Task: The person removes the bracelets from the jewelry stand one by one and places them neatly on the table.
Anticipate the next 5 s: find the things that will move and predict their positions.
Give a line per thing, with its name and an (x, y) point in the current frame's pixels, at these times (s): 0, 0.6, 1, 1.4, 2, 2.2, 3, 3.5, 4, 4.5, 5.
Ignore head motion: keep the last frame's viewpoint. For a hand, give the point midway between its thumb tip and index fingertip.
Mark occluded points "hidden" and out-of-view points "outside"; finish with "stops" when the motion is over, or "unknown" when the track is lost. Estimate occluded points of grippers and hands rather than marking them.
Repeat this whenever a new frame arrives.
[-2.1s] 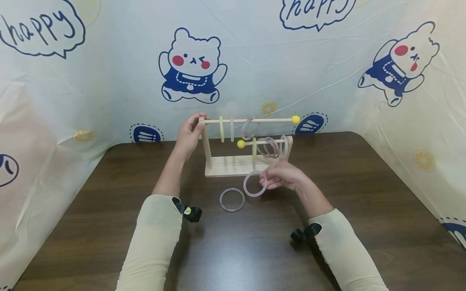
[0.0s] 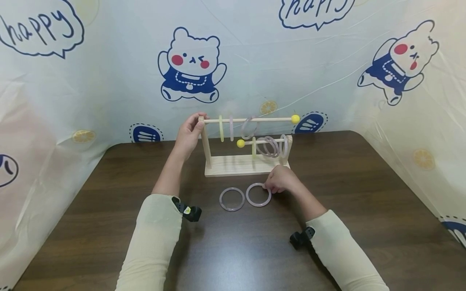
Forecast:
right hand: (259, 189) (260, 190) (260, 189) (259, 187) (254, 171) (253, 162) (251, 148) (247, 140) (240, 136) (236, 136) (236, 135)

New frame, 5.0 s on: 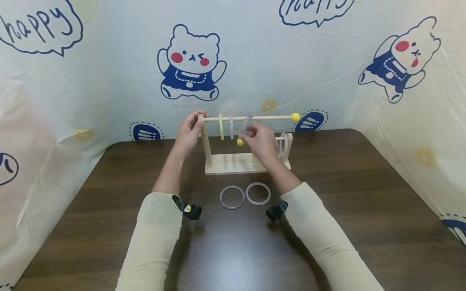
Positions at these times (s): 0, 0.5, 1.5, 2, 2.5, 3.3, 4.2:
translucent mauve bangle: (249, 124) (253, 126) (252, 127) (253, 127) (253, 126) (255, 125) (260, 126)
right hand: (236, 133) (244, 133) (253, 131) (252, 131) (253, 130) (255, 130) (259, 130)

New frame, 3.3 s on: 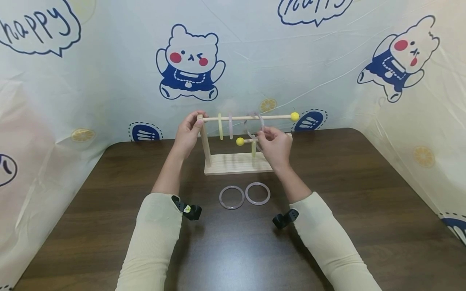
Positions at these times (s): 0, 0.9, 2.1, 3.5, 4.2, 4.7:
translucent mauve bangle: (254, 125) (260, 126) (265, 127) (271, 127) (275, 126) (279, 126)
right hand: (254, 130) (258, 130) (261, 130) (267, 129) (270, 129) (273, 129)

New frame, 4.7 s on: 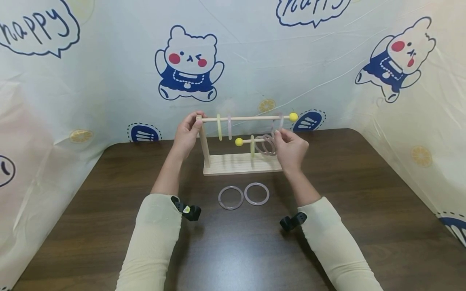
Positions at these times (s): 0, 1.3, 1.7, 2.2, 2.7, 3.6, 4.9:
translucent mauve bangle: (277, 126) (286, 125) (289, 124) (291, 124) (292, 124) (283, 130) (281, 139)
right hand: (272, 129) (281, 128) (284, 127) (287, 126) (287, 126) (285, 132) (284, 138)

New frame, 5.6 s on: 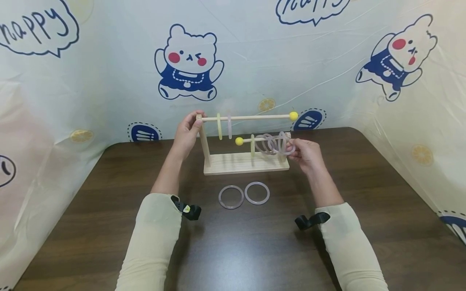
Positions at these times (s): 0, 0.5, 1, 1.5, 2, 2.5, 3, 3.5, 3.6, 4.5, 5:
translucent mauve bangle: (282, 145) (283, 154) (284, 163) (286, 173) (288, 179) (289, 182) (289, 185) (287, 186) (287, 186) (285, 190) (284, 190)
right hand: (283, 143) (283, 151) (283, 159) (283, 166) (286, 171) (286, 175) (286, 177) (285, 179) (285, 179) (284, 182) (285, 184)

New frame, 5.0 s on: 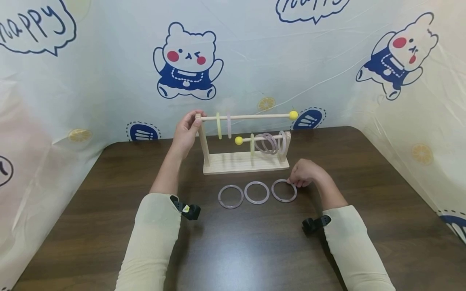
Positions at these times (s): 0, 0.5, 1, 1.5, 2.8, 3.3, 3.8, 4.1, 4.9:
right hand: (284, 183) (284, 183) (282, 177) (272, 172) (239, 137) (225, 132) (221, 130) stops

